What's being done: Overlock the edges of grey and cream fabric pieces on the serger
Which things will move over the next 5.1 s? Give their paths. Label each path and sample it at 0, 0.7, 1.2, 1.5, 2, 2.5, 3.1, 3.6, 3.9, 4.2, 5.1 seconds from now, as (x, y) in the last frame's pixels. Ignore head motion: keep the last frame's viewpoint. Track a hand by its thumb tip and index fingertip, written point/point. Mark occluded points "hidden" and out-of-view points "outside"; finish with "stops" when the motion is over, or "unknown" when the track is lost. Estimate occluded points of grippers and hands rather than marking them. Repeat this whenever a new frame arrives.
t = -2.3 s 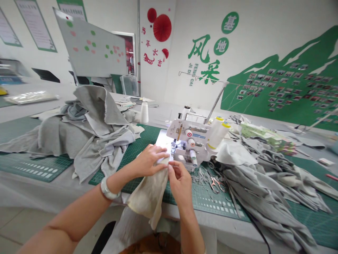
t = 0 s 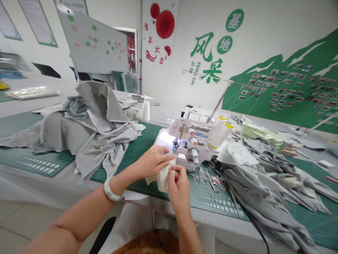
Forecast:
cream fabric piece: (163, 174) (160, 168) (161, 165) (164, 157) (165, 148) (164, 143) (164, 141) (163, 139) (164, 138) (164, 137) (157, 167)
left hand: (169, 163)/(175, 160) (163, 161)/(173, 161) (159, 158)/(173, 160) (163, 162)/(172, 162) (161, 161)/(166, 161) (165, 159)/(172, 159) (164, 157)/(173, 156) (163, 152)/(171, 152) (163, 151)/(171, 151) (163, 152)/(168, 152) (163, 155)/(169, 157)
right hand: (171, 170)/(171, 170) (167, 170)/(166, 169) (171, 169)/(170, 172) (171, 168)/(173, 166) (173, 169)/(169, 161) (173, 169)/(170, 161) (169, 173)/(170, 159) (169, 173)/(170, 158) (168, 174)/(170, 157) (168, 175)/(170, 158) (159, 172)/(161, 161)

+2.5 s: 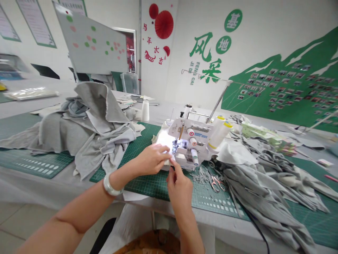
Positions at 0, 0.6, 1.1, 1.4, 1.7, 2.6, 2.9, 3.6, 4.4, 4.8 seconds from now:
cream fabric piece: (164, 143) (163, 141) (163, 139) (164, 138) (163, 138) (156, 168) (155, 168) (159, 160) (159, 160) (159, 169)
left hand: (165, 160)/(171, 159) (164, 157)/(172, 156) (162, 152)/(171, 152) (163, 152)/(170, 151) (163, 152)/(168, 152) (162, 156)/(168, 157) (167, 154)/(171, 154) (183, 121)/(181, 123) unknown
right hand: (172, 170)/(170, 161) (169, 173)/(170, 159) (168, 173)/(169, 158) (168, 175)/(170, 158) (168, 176)/(170, 158) (159, 173)/(161, 161) (160, 176)/(156, 174) (165, 172)/(160, 170) (168, 168)/(161, 173) (167, 171)/(161, 174)

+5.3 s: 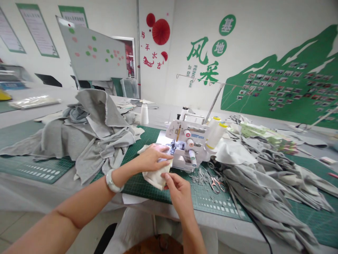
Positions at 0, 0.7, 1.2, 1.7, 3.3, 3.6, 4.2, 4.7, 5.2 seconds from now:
cream fabric piece: (156, 174) (156, 178) (155, 178) (154, 178) (157, 168) (158, 168) (157, 168) (158, 169) (157, 177)
left hand: (168, 164)/(173, 160) (166, 170)/(173, 160) (166, 171)/(174, 162) (167, 171)/(175, 160) (178, 124)/(173, 126) (179, 123)/(175, 126) (170, 117)/(173, 123) (162, 127)/(164, 133) (167, 161)/(171, 156)
right hand: (165, 175)/(159, 178) (162, 182)/(159, 189) (160, 184)/(158, 192) (161, 181)/(158, 189) (165, 180)/(161, 186) (169, 179)/(165, 184) (168, 181)/(164, 186) (168, 180)/(164, 185) (167, 182)/(163, 188)

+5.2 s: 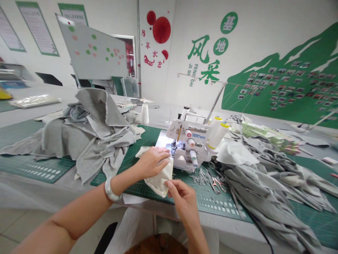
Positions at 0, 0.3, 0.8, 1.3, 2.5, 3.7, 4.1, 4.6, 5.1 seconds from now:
cream fabric piece: (158, 177) (158, 177) (159, 175) (160, 170) (158, 148) (158, 146) (158, 146) (155, 152) (153, 180)
left hand: (168, 162)/(172, 156) (169, 164)/(172, 157) (170, 161)/(173, 152) (170, 158)/(173, 153) (167, 161)/(170, 158) (164, 162)/(166, 159) (159, 163)/(164, 162) (141, 167)/(144, 165) (162, 209)/(169, 200)
right hand: (168, 182)/(164, 188) (168, 182)/(164, 189) (170, 180)/(166, 186) (167, 173)/(164, 174) (168, 171)/(165, 169) (167, 170)/(165, 156) (165, 173)/(163, 154) (167, 172)/(163, 158) (172, 171)/(165, 162)

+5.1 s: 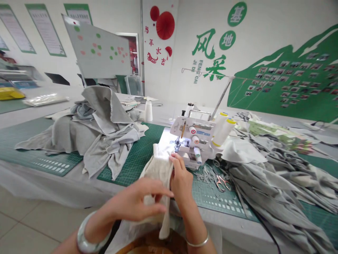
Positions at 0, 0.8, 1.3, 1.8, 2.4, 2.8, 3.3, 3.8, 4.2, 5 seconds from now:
cream fabric piece: (157, 175) (154, 184) (154, 183) (155, 183) (153, 191) (153, 192) (153, 189) stops
left hand: (166, 204)/(172, 195) (185, 117)/(182, 120) (186, 122)/(187, 123) (176, 114)/(177, 118) (172, 158)/(177, 157) (173, 163)/(178, 156) (174, 160)/(178, 156) (174, 162)/(179, 157) (175, 163)/(180, 156) (173, 165)/(180, 159)
right hand: (175, 167)/(169, 158) (176, 172)/(170, 155) (176, 172)/(170, 155) (175, 171)/(171, 155) (171, 169)/(167, 163) (172, 171)/(168, 169) (174, 170)/(169, 163) (174, 171)/(169, 167) (175, 170)/(170, 162) (181, 154)/(179, 158)

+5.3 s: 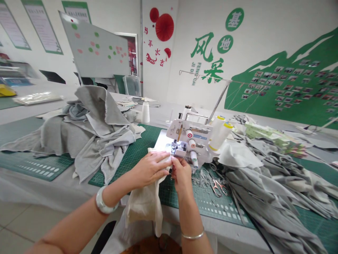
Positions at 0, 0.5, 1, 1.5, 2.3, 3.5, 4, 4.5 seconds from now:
cream fabric piece: (145, 196) (145, 196) (145, 194) (146, 193) (147, 190) (148, 190) (146, 192) (145, 192)
left hand: (167, 173)/(174, 163) (167, 170)/(176, 162) (167, 168)/(173, 163) (165, 168)/(171, 161) (164, 157)/(168, 155) (167, 126)/(167, 125) (168, 158)/(173, 160) (167, 159)/(172, 159)
right hand: (172, 156)/(174, 161) (173, 155)/(175, 159) (177, 170)/(174, 160) (176, 174)/(170, 161) (173, 172)/(169, 160) (174, 176)/(168, 162) (172, 179)/(167, 164) (171, 179)/(167, 163)

